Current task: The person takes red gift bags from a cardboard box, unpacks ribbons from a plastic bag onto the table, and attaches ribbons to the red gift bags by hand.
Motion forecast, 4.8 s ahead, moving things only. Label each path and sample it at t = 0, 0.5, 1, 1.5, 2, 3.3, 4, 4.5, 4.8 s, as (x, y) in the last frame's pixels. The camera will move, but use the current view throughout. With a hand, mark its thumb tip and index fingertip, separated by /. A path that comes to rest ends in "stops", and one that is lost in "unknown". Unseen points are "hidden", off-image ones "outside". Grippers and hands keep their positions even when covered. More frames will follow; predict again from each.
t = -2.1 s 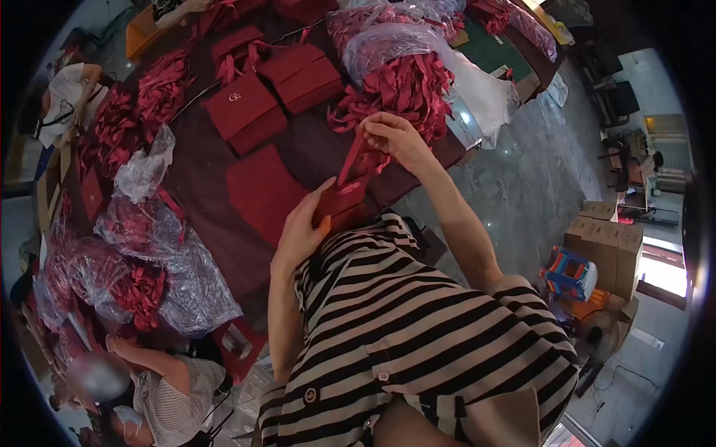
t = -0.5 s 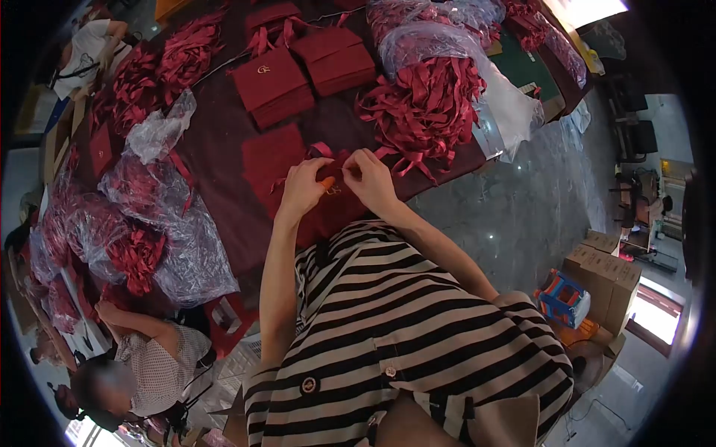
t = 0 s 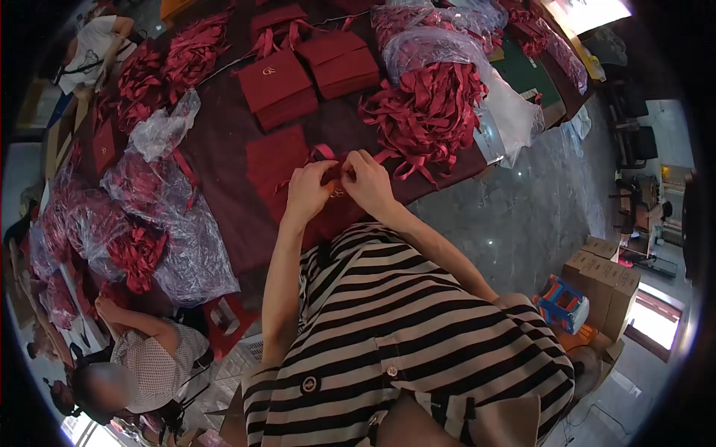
red gift bag with gold logo: (336, 207) (349, 199) (358, 201) (334, 201) (325, 205) (327, 210) (330, 210) (348, 202) (360, 194)
red satin ribbon: (322, 152) (331, 158) (307, 171) (295, 164) (288, 167) hidden hidden hidden hidden
red satin ribbon: (385, 155) (355, 167) (365, 183) (358, 178) (370, 176) (343, 151) (343, 151) (340, 153) (322, 161)
left hand: (336, 182)/(334, 162) (346, 187)/(339, 168) (351, 190)/(349, 182) (322, 184)/(317, 170) (303, 200)/(301, 182) (327, 190)/(327, 174) (327, 191)/(328, 174) (333, 192)/(332, 177) (341, 185)/(336, 175)
right hand: (345, 173)/(350, 167) (356, 171)/(355, 159) (361, 183)/(360, 179) (393, 142)/(388, 139) (404, 159)/(399, 147) (339, 184)/(340, 177) (340, 184)/(342, 178) (342, 166)/(345, 160) (346, 146)/(349, 140)

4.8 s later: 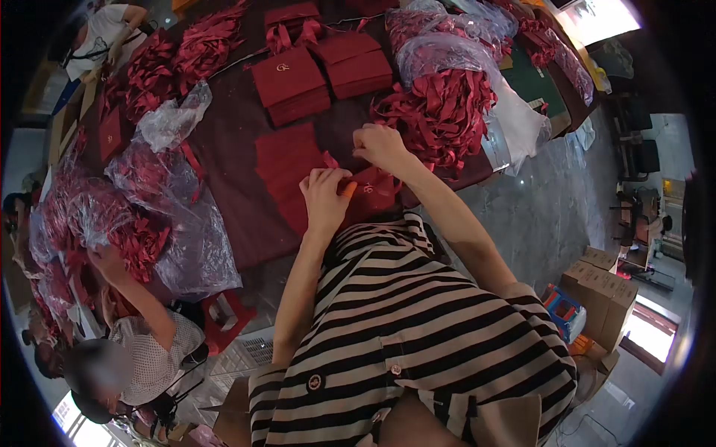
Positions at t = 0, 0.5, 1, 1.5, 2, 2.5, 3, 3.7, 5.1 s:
red gift bag with gold logo: (370, 194) (375, 199) (369, 189) (370, 196) (239, 194) (251, 169) (232, 168) stops
red gift bag with gold logo: hidden hidden hidden hidden (320, 213) (320, 213) (320, 213) (320, 213) (347, 210)
red satin ribbon: hidden (385, 204) (378, 198) (392, 153) hidden hidden hidden hidden hidden
red satin ribbon: (333, 160) (346, 166) (361, 153) (373, 150) (202, 167) (243, 130) (236, 120) stops
red satin ribbon: hidden hidden hidden hidden (389, 152) (374, 144) (382, 165) (389, 130) (391, 166)
left hand: (351, 185)/(347, 174) (358, 188)/(359, 179) (360, 192)/(340, 169) (353, 200)/(346, 172) (233, 197)/(201, 181) (239, 173)/(219, 149) (280, 202)/(260, 187) (320, 178)/(299, 154) (335, 188)/(333, 174)
right hand: (357, 146)/(360, 140) (364, 179)/(359, 174) (370, 173)/(371, 174) (397, 118)/(389, 113) (390, 147)/(395, 139) (371, 141)/(376, 136) (335, 186)/(349, 150) (384, 137)/(379, 123) (348, 182)/(354, 176)

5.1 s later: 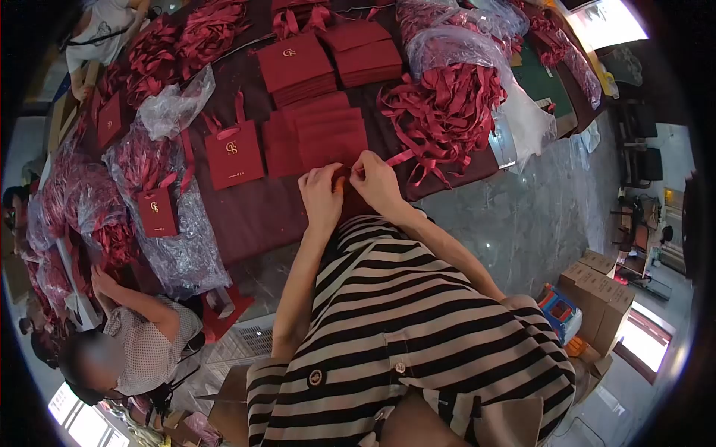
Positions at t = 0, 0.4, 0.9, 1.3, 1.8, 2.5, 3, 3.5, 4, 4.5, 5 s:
red gift bag with gold logo: (350, 201) (352, 201) (359, 199) (345, 204) (346, 200) (348, 190) (319, 181) (327, 201) (317, 212) (319, 212) (327, 213)
red satin ribbon: (397, 159) (398, 155) (402, 158) (396, 165) (366, 167) (365, 166) (366, 159) (371, 165) (330, 168) stops
left hand: (339, 178)/(338, 164) (338, 179)/(338, 167) (344, 187)/(349, 173) (347, 177)/(348, 172) (339, 173)/(341, 168) (325, 165)/(313, 147) (305, 173)/(303, 163) (309, 194)/(313, 176) (308, 202)/(307, 181) (310, 198)/(308, 184) (315, 199)/(313, 184)
right hand: (353, 173)/(360, 167) (351, 174)/(356, 166) (364, 176)/(363, 164) (360, 189)/(365, 179) (357, 190)/(359, 171) (368, 190)/(345, 151) (423, 176)/(403, 168) (423, 156)/(417, 158) (322, 196)/(327, 191) stops

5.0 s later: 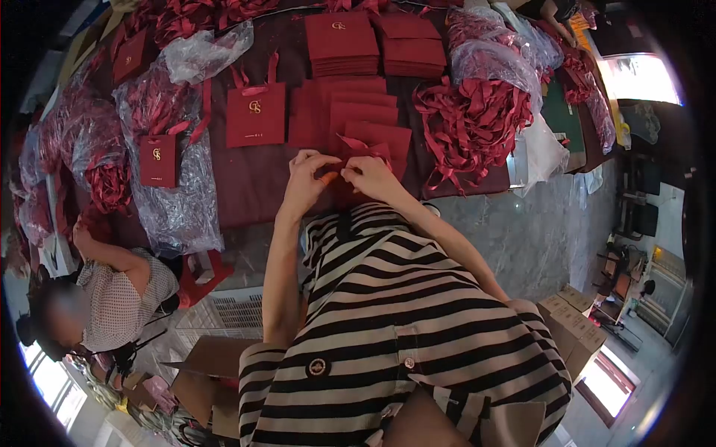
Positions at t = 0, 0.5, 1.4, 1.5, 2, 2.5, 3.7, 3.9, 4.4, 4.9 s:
red gift bag with gold logo: (341, 193) (357, 189) (386, 185) (390, 183) (389, 191) (394, 185) (338, 181) (342, 180) (340, 188) (345, 187)
red satin ribbon: (360, 148) (362, 174) (393, 188) (397, 188) (392, 192) (411, 160) (301, 124) (298, 124) (302, 141) (315, 135)
red satin ribbon: hidden hidden hidden hidden hidden hidden (428, 122) (410, 119) (398, 122) (404, 124)
left hand: (334, 176)/(336, 161) (344, 182)/(345, 163) (370, 174)/(363, 158) (370, 171)/(351, 151) (379, 184)/(373, 167) (377, 184)/(382, 172) (339, 156)/(335, 123) (341, 156)/(334, 127) (334, 165)/(331, 146) (345, 167)/(347, 150)
right hand: (342, 172)/(347, 174) (354, 157)/(361, 153) (378, 169)/(373, 163) (379, 170)/(374, 162) (381, 176)/(384, 169) (412, 135)/(411, 137) (424, 127)/(422, 124) (370, 147)/(372, 142) (356, 164)/(361, 158) (361, 165)/(369, 159)

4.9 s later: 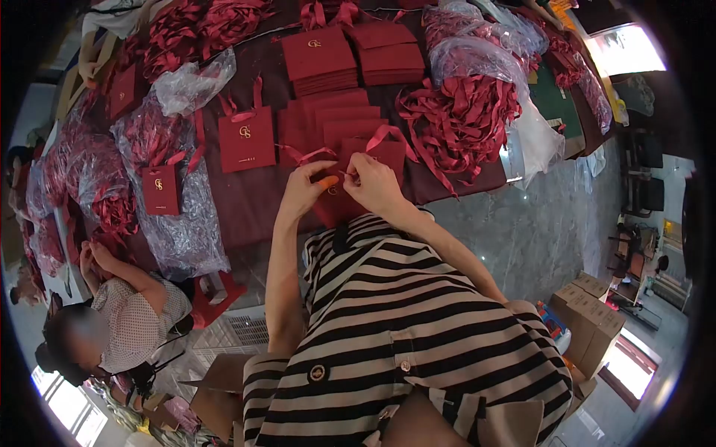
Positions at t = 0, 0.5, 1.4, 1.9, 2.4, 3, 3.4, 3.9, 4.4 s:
red gift bag with gold logo: (336, 201) (340, 203) (348, 203) (344, 209) (340, 203) (354, 196) (359, 199) (358, 196) (340, 200)
red satin ribbon: (302, 154) (311, 157) (319, 161) (320, 170) (332, 163) (332, 160) hidden hidden hidden
red satin ribbon: (386, 133) (386, 132) (388, 142) (385, 153) (386, 154) (397, 184) (410, 170) (362, 153) (363, 152)
left hand: (334, 182)/(334, 165) (338, 183)/(336, 164) (342, 185)/(344, 166) (339, 186)/(341, 181) (332, 168)/(336, 171) (329, 175)/(314, 153) (330, 195)/(334, 181) (346, 192)/(355, 171) (340, 186)/(340, 171)
right hand: (349, 178)/(355, 172) (349, 176)/(358, 169) (351, 178)/(356, 168) (354, 195)/(356, 183) (362, 205)/(363, 186) (442, 207)/(420, 204) (455, 169)/(438, 161) (377, 180)/(379, 175) (356, 184)/(363, 182)

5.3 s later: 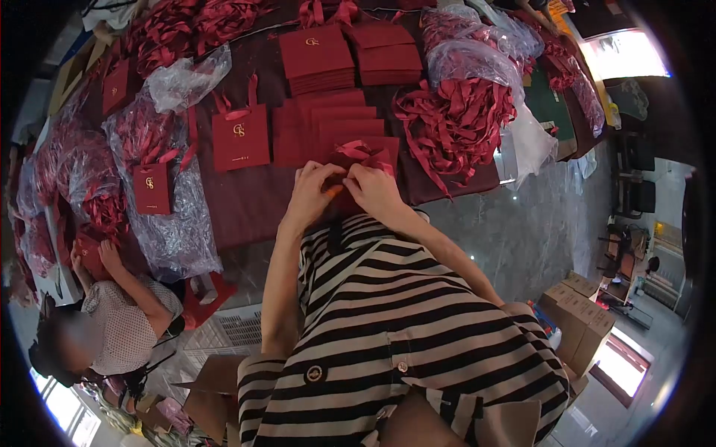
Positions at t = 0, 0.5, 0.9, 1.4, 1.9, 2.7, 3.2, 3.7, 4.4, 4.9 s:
red gift bag with gold logo: (341, 201) (365, 199) (381, 196) (375, 194) (268, 150) (230, 145) stops
red gift bag with gold logo: (375, 154) (375, 154) (375, 154) (375, 154) (375, 154) (375, 154) (390, 177) (366, 190) (376, 188) (360, 191)
red satin ribbon: hidden (373, 197) (386, 200) (394, 209) (245, 110) (197, 122) stops
red satin ribbon: (360, 152) (347, 157) (368, 173) (362, 165) (270, 96) (221, 103) stops
red satin ribbon: hidden hidden hidden hidden (441, 115) (423, 152) (395, 161) (424, 175) (436, 179) (426, 182)
left hand: (338, 189)/(342, 171) (349, 188)/(348, 176) (364, 190)/(363, 168) (356, 207)/(342, 165) (262, 176)/(228, 144) (256, 154)/(241, 135) (370, 172)/(370, 146) (347, 168)/(344, 154) (357, 167)/(357, 157) (350, 167)/(350, 155)
right hand: (346, 181)/(354, 178) (345, 158)/(349, 149) (368, 182)/(363, 177) (379, 170)/(380, 174) (452, 109)/(440, 103) (419, 139)/(416, 133) (404, 166)/(403, 155) (360, 170)/(360, 154) (385, 169)/(386, 167) (368, 172)/(369, 171)

